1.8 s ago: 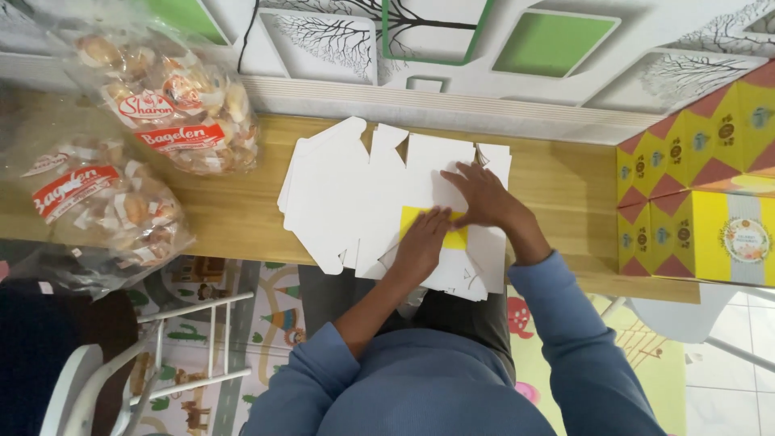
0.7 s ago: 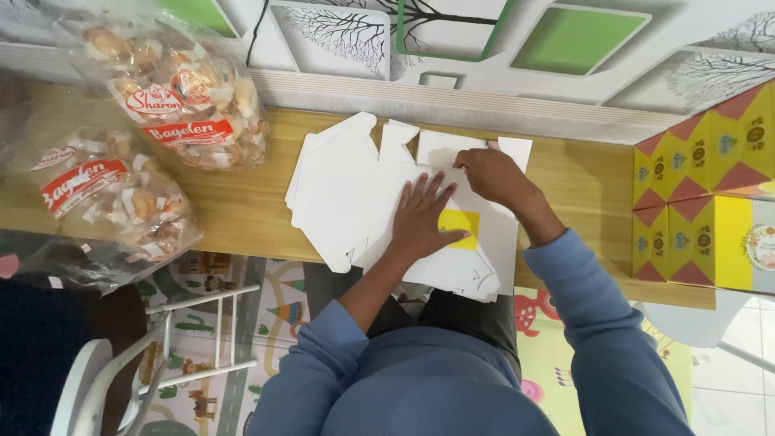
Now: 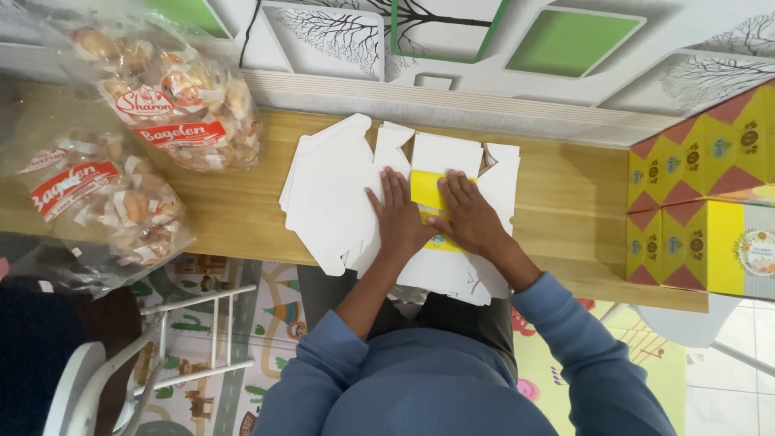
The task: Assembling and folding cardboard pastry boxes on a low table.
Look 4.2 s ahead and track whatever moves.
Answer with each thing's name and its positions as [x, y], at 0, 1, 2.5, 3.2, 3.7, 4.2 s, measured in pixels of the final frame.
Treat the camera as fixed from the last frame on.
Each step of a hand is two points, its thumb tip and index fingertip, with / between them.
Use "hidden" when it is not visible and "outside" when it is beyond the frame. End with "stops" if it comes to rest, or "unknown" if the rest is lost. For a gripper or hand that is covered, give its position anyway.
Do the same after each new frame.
left hand: [441, 216]/[403, 174] [449, 219]/[426, 175] [495, 234]/[484, 188] [485, 220]/[486, 184] stops
right hand: [430, 221]/[443, 181] [454, 203]/[456, 181] [508, 191]/[501, 190] [506, 205]/[489, 186] [521, 209]/[524, 196] [496, 320]/[494, 259]

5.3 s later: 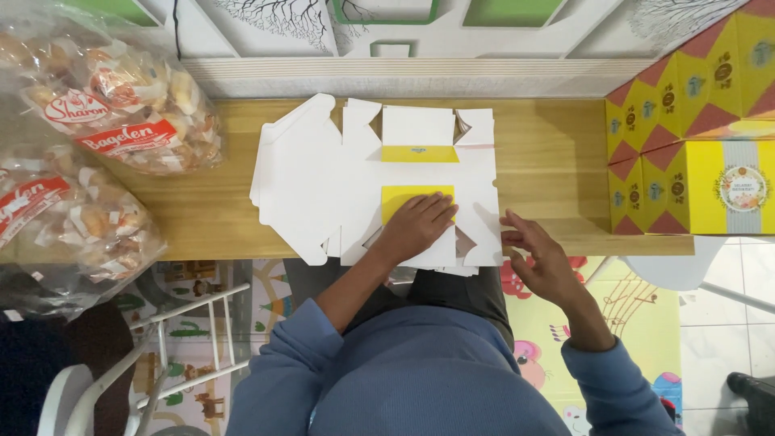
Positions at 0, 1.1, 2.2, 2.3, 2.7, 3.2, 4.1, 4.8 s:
white die-cut pastry box blank with yellow and red flaps: [375, 182] [379, 183] [378, 182] [378, 182] [378, 181] [376, 182] [373, 184] [360, 201]
left hand: [453, 224]/[456, 207] [445, 228]/[448, 216] [458, 249]/[465, 223] [461, 249]/[465, 222] [466, 249]/[465, 221] [465, 249]/[462, 222] [430, 227]/[437, 222] [423, 289]/[414, 249]
right hand: [513, 255]/[510, 212] [490, 240]/[481, 229] [478, 211]/[502, 190] [477, 211]/[509, 183] [469, 224]/[496, 193] [487, 223]/[494, 191] [485, 163]/[487, 138] [470, 190]/[476, 172]

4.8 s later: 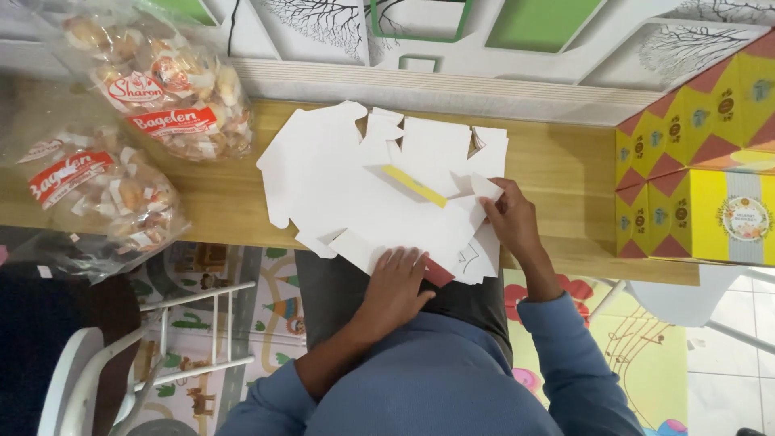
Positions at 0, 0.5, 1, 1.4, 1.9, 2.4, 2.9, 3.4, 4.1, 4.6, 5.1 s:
white die-cut pastry box blank with yellow and red flaps: [378, 203] [384, 194] [384, 195] [373, 201] [423, 192] [419, 199] [417, 197] [418, 200] [419, 197] [413, 198] [413, 199]
left hand: [431, 293]/[426, 253] [455, 301]/[468, 278] [382, 238]/[392, 224] [389, 241]/[396, 234] [438, 257]/[445, 235] [402, 205]/[391, 176] [406, 199]/[384, 169] [410, 203]/[388, 173] [409, 199]/[387, 167] [400, 232]/[384, 193] [398, 284]/[404, 241]
right hand: [484, 203]/[491, 186] [539, 150]/[526, 136] [385, 139]/[387, 111] [376, 144]/[366, 111] [430, 144]/[421, 123] [396, 153]/[397, 126] [402, 161]/[401, 163] [417, 190]/[404, 173] [424, 186]/[424, 174] [430, 240]/[426, 218] [454, 273]/[443, 250]

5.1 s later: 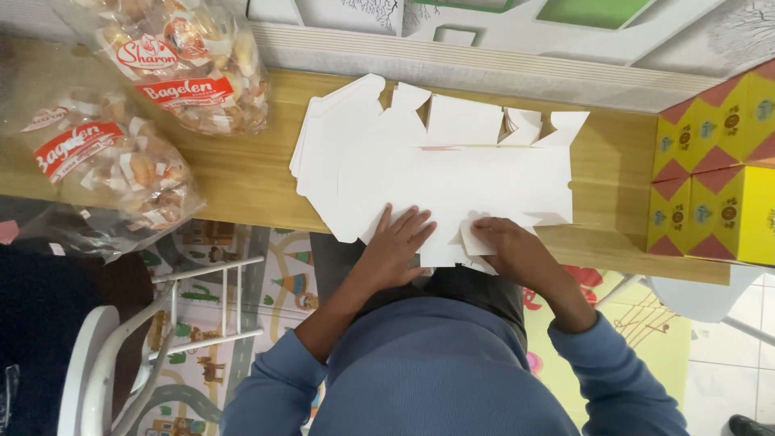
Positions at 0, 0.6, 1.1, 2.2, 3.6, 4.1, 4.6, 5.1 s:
left hand: [426, 269]/[434, 225] [431, 221]/[423, 220] [430, 206]/[417, 192] [417, 212]/[417, 186] [396, 206]/[405, 197] [365, 262]/[368, 217] [372, 238]/[370, 224] [366, 221]/[364, 213]
right hand: [485, 260]/[474, 236] [482, 246]/[476, 239] [478, 245]/[457, 226] [480, 236]/[450, 223] [508, 209]/[495, 206] [413, 263]/[402, 238] [400, 257]/[404, 226] [400, 218]/[398, 206]

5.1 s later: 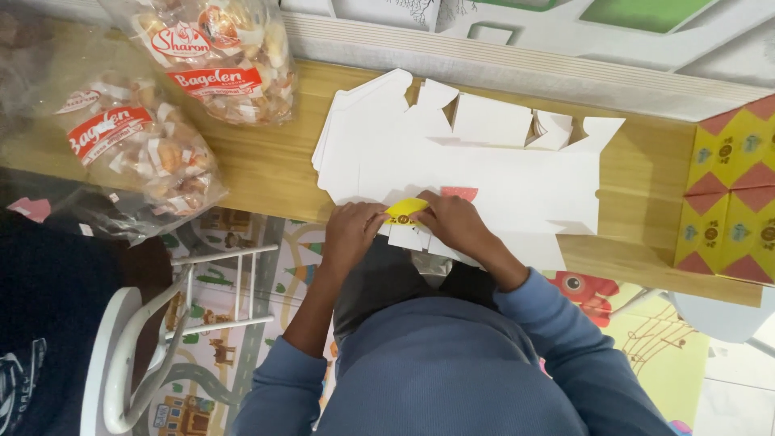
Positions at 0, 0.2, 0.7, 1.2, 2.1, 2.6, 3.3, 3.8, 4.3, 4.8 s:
left hand: [386, 218]/[384, 210] [386, 215]/[378, 205] [388, 211]/[379, 210] [386, 210]/[379, 209] [434, 250]/[425, 212] [434, 233]/[428, 207] [430, 191]/[401, 153] [429, 190]/[390, 149] [412, 208]/[380, 151] [418, 208]/[388, 153]
right hand: [420, 217]/[419, 205] [417, 214]/[415, 189] [409, 231]/[402, 225] [445, 228]/[428, 223] [444, 239]/[426, 211] [416, 130]/[411, 108] [408, 127]/[401, 122] [412, 159]/[400, 153] [419, 183]/[402, 167] [402, 157]/[392, 145]

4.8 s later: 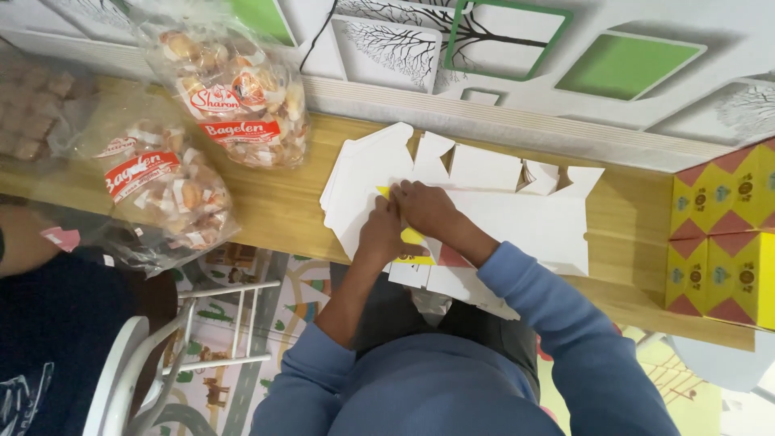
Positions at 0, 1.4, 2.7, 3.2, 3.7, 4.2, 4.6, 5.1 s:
white die-cut pastry box blank with yellow and red flaps: [458, 228] [458, 230] [463, 232] [466, 234] [449, 241] stops
left hand: [421, 250]/[395, 198] [406, 244]/[364, 190] [389, 239]/[374, 221] [370, 225]/[359, 210] [366, 184]/[367, 168] [367, 181]/[370, 172] [371, 181]/[368, 184] [375, 187]/[369, 190]
right hand: [407, 203]/[398, 191] [406, 240]/[422, 196] [386, 217]/[381, 199] [395, 169]/[376, 165] [396, 155]/[392, 153] [393, 158]/[396, 155] [404, 159]/[416, 165] [412, 169]/[390, 166]

